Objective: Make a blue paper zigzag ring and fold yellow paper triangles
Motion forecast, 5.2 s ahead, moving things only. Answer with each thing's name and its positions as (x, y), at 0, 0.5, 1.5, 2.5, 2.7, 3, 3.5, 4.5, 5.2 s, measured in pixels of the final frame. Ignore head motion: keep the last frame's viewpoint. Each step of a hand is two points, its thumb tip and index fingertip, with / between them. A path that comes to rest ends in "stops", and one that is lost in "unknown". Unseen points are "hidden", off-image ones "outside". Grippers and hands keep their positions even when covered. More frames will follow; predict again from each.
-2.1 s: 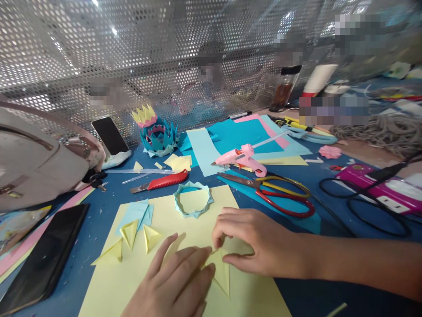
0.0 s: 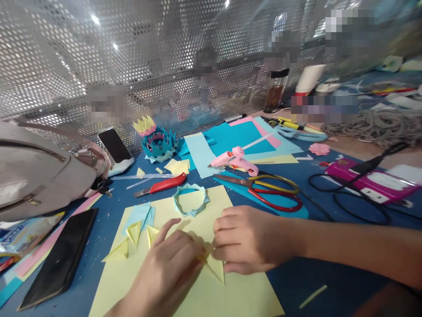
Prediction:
folded yellow paper triangle: (214, 264) (216, 265) (219, 263) (219, 266) (217, 265) (177, 245) (161, 234) (159, 231) (159, 231)
small yellow paper piece: (175, 166) (175, 166) (175, 166) (175, 166) (175, 166) (175, 166) (175, 166) (172, 153) (207, 246)
left hand: (199, 255)/(206, 260) (204, 247)/(208, 261) (208, 295)/(210, 264) (211, 304)/(226, 275) (208, 301)/(224, 277) (186, 286)/(190, 250) (157, 228)/(167, 223) (171, 155)/(167, 156) (196, 250)/(201, 246)
right hand: (222, 271)/(216, 257) (224, 273)/(217, 258) (211, 250)/(211, 245) (233, 285)/(228, 275) (228, 247)/(214, 257) (220, 227)/(214, 244) (219, 231)/(215, 247) (224, 234)/(221, 251) (215, 248)/(213, 239)

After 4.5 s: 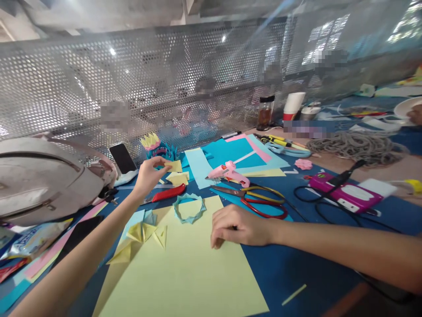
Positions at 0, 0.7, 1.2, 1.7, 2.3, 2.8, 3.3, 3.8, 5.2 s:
small yellow paper piece: (173, 166) (201, 247) (209, 260) (206, 261) (205, 267) (204, 266) (202, 264) (206, 268) (187, 249)
left hand: (172, 167)/(169, 168) (192, 251)/(196, 247) (197, 270)/(205, 251) (195, 264)/(198, 272) (201, 302)/(204, 278) (194, 296)/(201, 288) (192, 282)/(201, 283) (194, 285)/(204, 282) (182, 245)/(185, 255)
right hand: (213, 233)/(212, 250) (207, 248)/(206, 241) (209, 244)/(201, 238) (207, 249)/(203, 253) (207, 260)/(208, 264) (207, 278)/(200, 268) (211, 275)/(206, 273) (213, 284)/(200, 264) (215, 280)/(198, 263)

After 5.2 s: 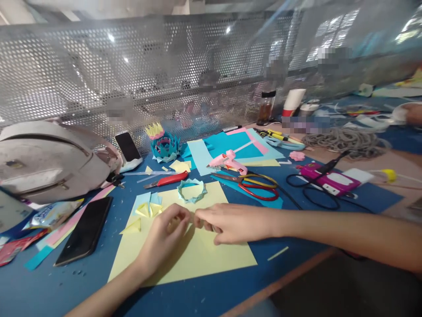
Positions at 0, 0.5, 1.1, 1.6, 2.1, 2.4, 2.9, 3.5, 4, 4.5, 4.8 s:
small yellow paper piece: (193, 218) (185, 211) (190, 215) (191, 217) (190, 213) (189, 213) (191, 217) (192, 219) (187, 214) stops
left hand: (189, 215)/(191, 223) (184, 211)/(183, 215) (187, 216)/(186, 219) (188, 216)/(186, 220) (187, 214)/(185, 221) (188, 214)/(186, 221) (189, 216)/(186, 223) (190, 216)/(187, 224) (186, 211)/(182, 219) (182, 208)/(179, 215) (179, 208)/(177, 213)
right hand: (216, 242)/(202, 229) (182, 224)/(187, 207) (185, 221)/(189, 209) (185, 215)/(192, 213) (186, 221)/(189, 208) (185, 219)/(189, 209) (185, 211)/(192, 213) (186, 205)/(195, 211) (183, 221)/(195, 225) stops

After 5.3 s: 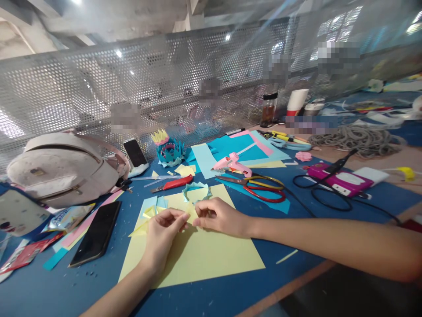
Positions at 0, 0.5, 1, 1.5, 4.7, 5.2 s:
small yellow paper piece: (191, 215) (201, 229) (195, 220) (190, 220) (203, 224) (201, 219)
left hand: (190, 213)/(187, 218) (200, 222)/(196, 227) (195, 217)/(190, 214) (193, 215)/(187, 213) unknown
right hand: (191, 223)/(206, 224) (195, 215)/(212, 226) (196, 208)/(192, 208) (196, 223)/(192, 215) (199, 232)/(204, 217) (211, 223)/(209, 228)

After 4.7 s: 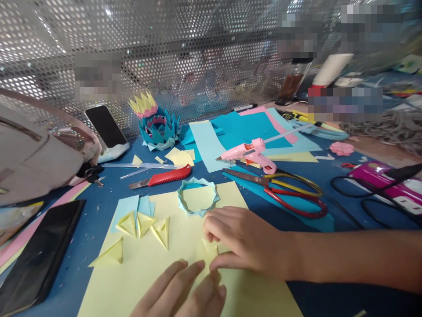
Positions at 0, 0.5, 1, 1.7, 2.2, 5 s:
small yellow paper piece: (210, 255) (209, 256) (211, 255) (213, 260) (212, 278) (209, 258)
right hand: (204, 272)/(210, 242) (235, 282)/(221, 268) (234, 288)/(220, 262) outside/(232, 293) (242, 316)/(225, 293) (241, 310)/(225, 285)

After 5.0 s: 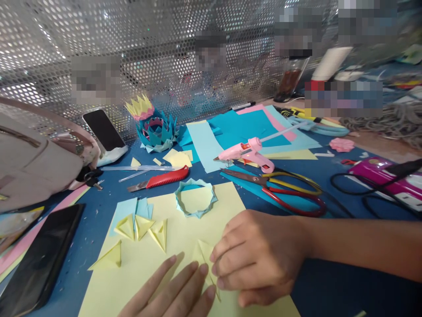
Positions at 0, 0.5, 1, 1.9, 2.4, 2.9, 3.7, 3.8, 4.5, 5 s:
small yellow paper piece: (206, 260) (205, 259) (206, 258) (206, 259) (204, 259) (198, 261) (211, 281) (213, 281) (211, 270) (211, 266)
right hand: (236, 312)/(222, 287) (236, 309)/(221, 286) (235, 314)/(220, 288) (236, 315)/(221, 292) (233, 312)/(215, 288) (225, 307)/(206, 283) (213, 283)/(193, 265) (213, 281)/(193, 266) (219, 271)/(216, 262) (218, 265)/(218, 270)

